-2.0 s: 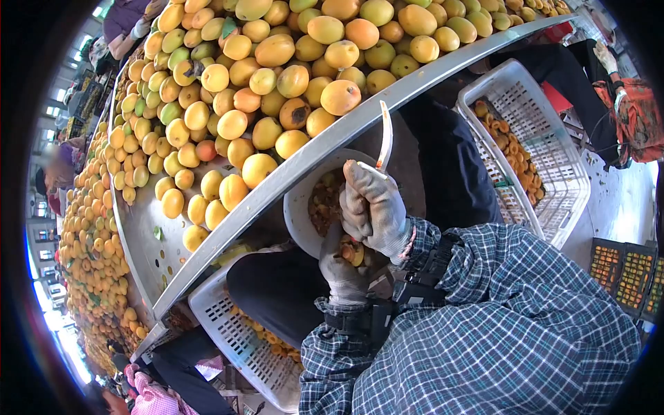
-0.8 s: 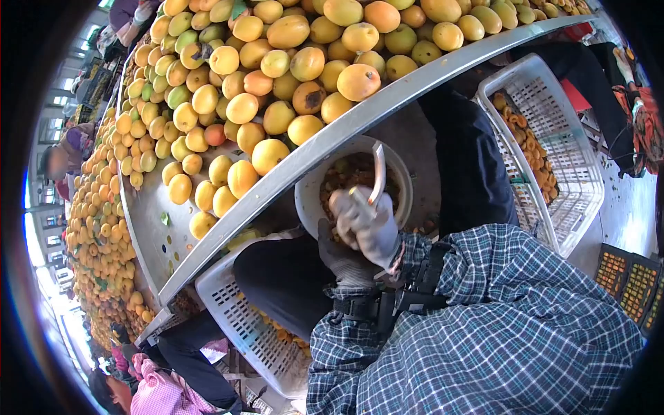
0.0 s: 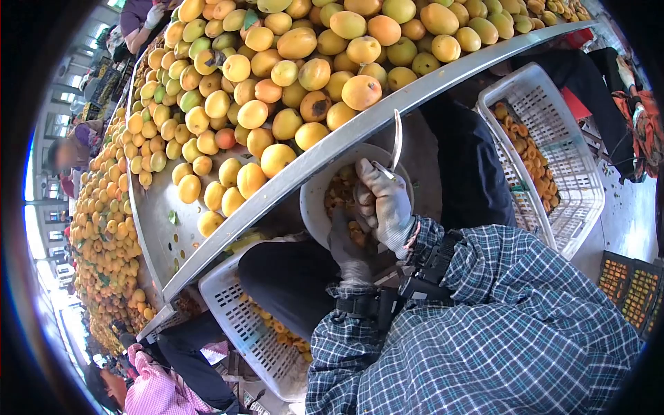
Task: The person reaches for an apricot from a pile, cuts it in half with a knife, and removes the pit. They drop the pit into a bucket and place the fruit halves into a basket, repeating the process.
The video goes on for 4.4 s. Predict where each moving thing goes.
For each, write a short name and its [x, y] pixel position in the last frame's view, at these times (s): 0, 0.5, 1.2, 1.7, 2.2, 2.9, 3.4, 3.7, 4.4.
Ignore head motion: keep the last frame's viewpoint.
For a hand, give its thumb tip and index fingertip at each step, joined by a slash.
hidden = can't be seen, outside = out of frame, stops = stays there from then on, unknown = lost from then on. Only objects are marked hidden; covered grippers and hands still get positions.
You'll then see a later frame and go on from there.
curved knife with red handle: [396, 150] [344, 190] [384, 190] [386, 183] [386, 175] [381, 192] [395, 179] [402, 170] [412, 171]
cut orange apricot: [358, 232] [358, 221] [358, 207] [371, 216] [385, 226] [375, 223] [368, 221] [368, 229] [341, 223]
orange apricot half: hidden hidden hidden hidden hidden hidden [365, 204] [376, 193] [379, 203]
left hand: [358, 219]/[346, 203] [384, 241]/[369, 217] [353, 205]/[335, 199] [363, 206]/[362, 197] [378, 205]/[371, 194] [371, 207]/[378, 203] [377, 233]/[368, 216] [368, 234]/[364, 208] [356, 234]/[334, 215]
right hand: [360, 164]/[364, 187] [339, 221]/[349, 231] [368, 219]/[361, 196] [364, 210]/[356, 203] [375, 197]/[368, 188] [370, 211]/[369, 206] [376, 191]/[371, 200] [385, 176]/[374, 195] [390, 187]/[383, 201]

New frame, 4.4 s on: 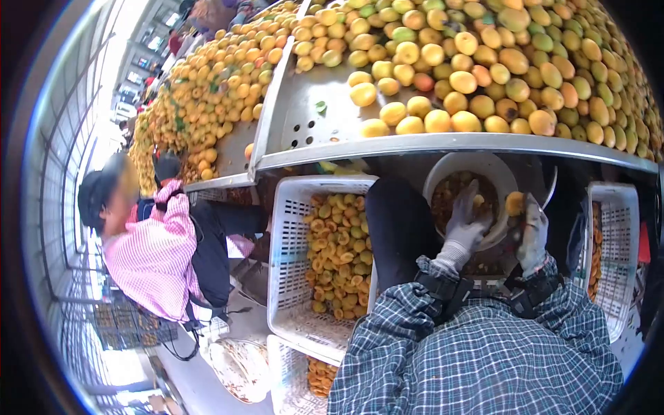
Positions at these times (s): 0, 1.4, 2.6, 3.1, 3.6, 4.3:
curved knife with red handle: [549, 195] [502, 197] [527, 209] [548, 206] [505, 182] [470, 214]
yellow-green apricot: [332, 58] [332, 58] [507, 203] [479, 216] [458, 214] [461, 212]
left hand: [487, 216]/[474, 193] [345, 68]/[335, 59] [495, 180]/[509, 203] [470, 199]/[488, 208] [447, 206]/[466, 209] [463, 200]/[461, 194]
right hand: [530, 196]/[517, 204] [499, 208]/[498, 205] [522, 220]/[517, 181] [538, 217]/[530, 188] [479, 198]/[470, 179] [471, 233]/[470, 218]

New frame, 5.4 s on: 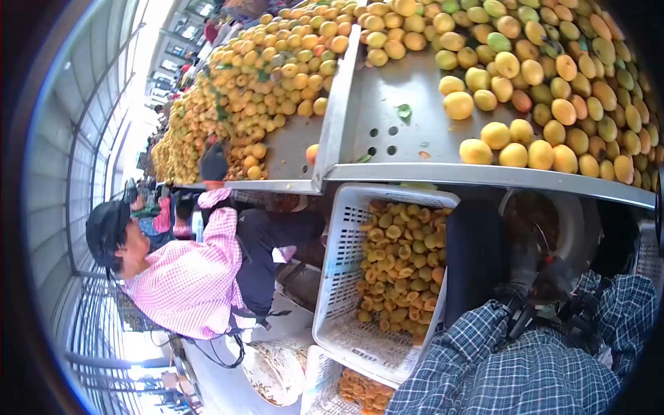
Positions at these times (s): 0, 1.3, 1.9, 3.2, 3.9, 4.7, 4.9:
curved knife with red handle: [546, 247] [539, 270] [548, 248] hidden [540, 251] [546, 255] [533, 247]
yellow-green apricot: hidden [539, 247] hidden [550, 236] [553, 245] [557, 244] [554, 248]
left hand: [531, 251]/[531, 238] [535, 235]/[528, 234] [533, 240]/[529, 224] [554, 236]/[546, 223] [563, 252]/[552, 236] [564, 250]/[558, 243] [560, 252]/[553, 234]
right hand: [538, 276]/[538, 276] [534, 289]/[534, 280] [542, 275]/[543, 266] [558, 259]/[548, 256] [546, 268]/[544, 256] [547, 265]/[548, 251] [541, 273]/[543, 261]

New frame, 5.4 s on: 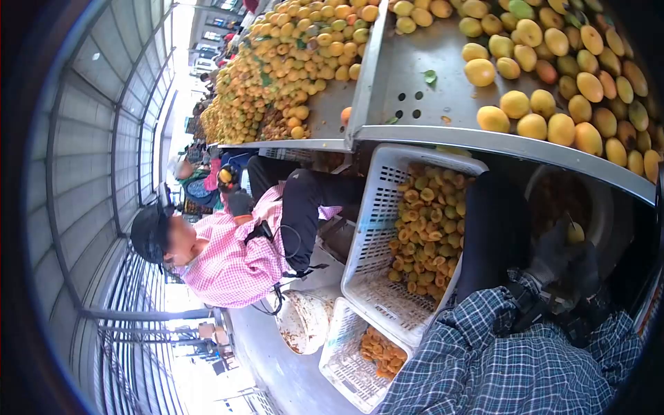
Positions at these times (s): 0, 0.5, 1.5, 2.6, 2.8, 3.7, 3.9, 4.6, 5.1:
curved knife with red handle: [572, 225] [571, 225] [562, 232] [571, 228] [571, 225] [593, 261] [591, 259] [565, 255] [562, 213]
left hand: [580, 246]/[568, 217] [578, 241]/[569, 214] [587, 244]/[581, 225] [579, 246]/[568, 224] [579, 245]/[569, 222] [571, 223]/[578, 223] [577, 214]/[587, 220] [578, 256]/[575, 226] [557, 199]/[566, 201]
right hand: [571, 258]/[573, 250] [567, 256]/[569, 248] [563, 256]/[568, 239] [562, 265]/[560, 254] [561, 264]/[563, 250] [581, 255]/[586, 225] [586, 254]/[594, 224] [569, 255]/[571, 222] [558, 225]/[569, 210]

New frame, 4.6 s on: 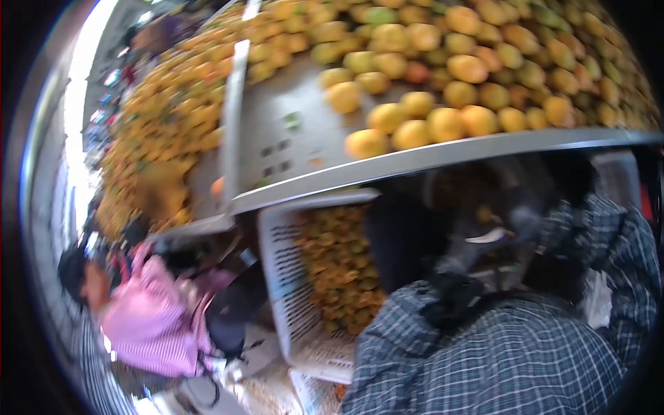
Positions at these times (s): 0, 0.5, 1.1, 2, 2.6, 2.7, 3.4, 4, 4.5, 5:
curved knife with red handle: [490, 237] [469, 200] [485, 223] [489, 225] [479, 214] [477, 215] [491, 223] [486, 219] [478, 221] [487, 221]
yellow-green apricot: [485, 215] [480, 208] [474, 199] [483, 205] [497, 208] [493, 210] [495, 202] [496, 202] [491, 210] [493, 204]
left hand: [504, 230]/[488, 205] [458, 190]/[468, 186] [456, 182]/[475, 193] [493, 206]/[480, 197] [509, 211]/[492, 194] [506, 211]/[486, 193] [506, 204]/[489, 194] [505, 204]/[490, 197] [504, 212]/[483, 198] [501, 213]/[488, 198]
right hand: [494, 234]/[483, 204] [469, 213]/[475, 194] [491, 234]/[491, 200] [487, 229]/[486, 204] [489, 233]/[486, 206] [487, 234]/[485, 206] [488, 225]/[489, 192] [488, 226]/[486, 204] [490, 236]/[481, 221] [487, 234]/[483, 204]

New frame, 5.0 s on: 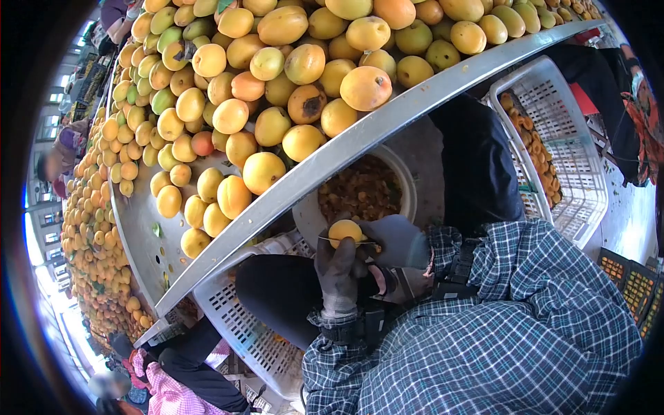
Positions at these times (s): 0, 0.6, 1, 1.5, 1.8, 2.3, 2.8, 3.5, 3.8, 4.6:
curved knife with red handle: [358, 243] [348, 237] [353, 232] [354, 253] [350, 274] [343, 196] [405, 199] [255, 302] [254, 354] [351, 248]
yellow-green apricot: [344, 233] [351, 234] [342, 229] [345, 239] [346, 251] [349, 234] [339, 242] [347, 239] [336, 247] [355, 268]
yellow apricot half: hidden hidden hidden hidden hidden hidden [390, 224] [255, 339] [236, 355] hidden
left hand: [354, 243]/[342, 225] [361, 240]/[342, 228] [355, 231]/[331, 223] [325, 235]/[346, 231] [321, 243]/[335, 232] [336, 233]/[327, 223] [312, 233]/[338, 222] [308, 243]/[316, 228] [319, 245]/[326, 231] [320, 247]/[332, 227]
right hand: [362, 256]/[348, 226] [367, 247]/[355, 226] [358, 249]/[356, 237] [364, 255]/[343, 213] [359, 259]/[329, 230] [335, 224]/[341, 207] [397, 206]/[389, 227] [252, 341]/[250, 324] [241, 367]/[231, 331] [350, 263]/[343, 232]

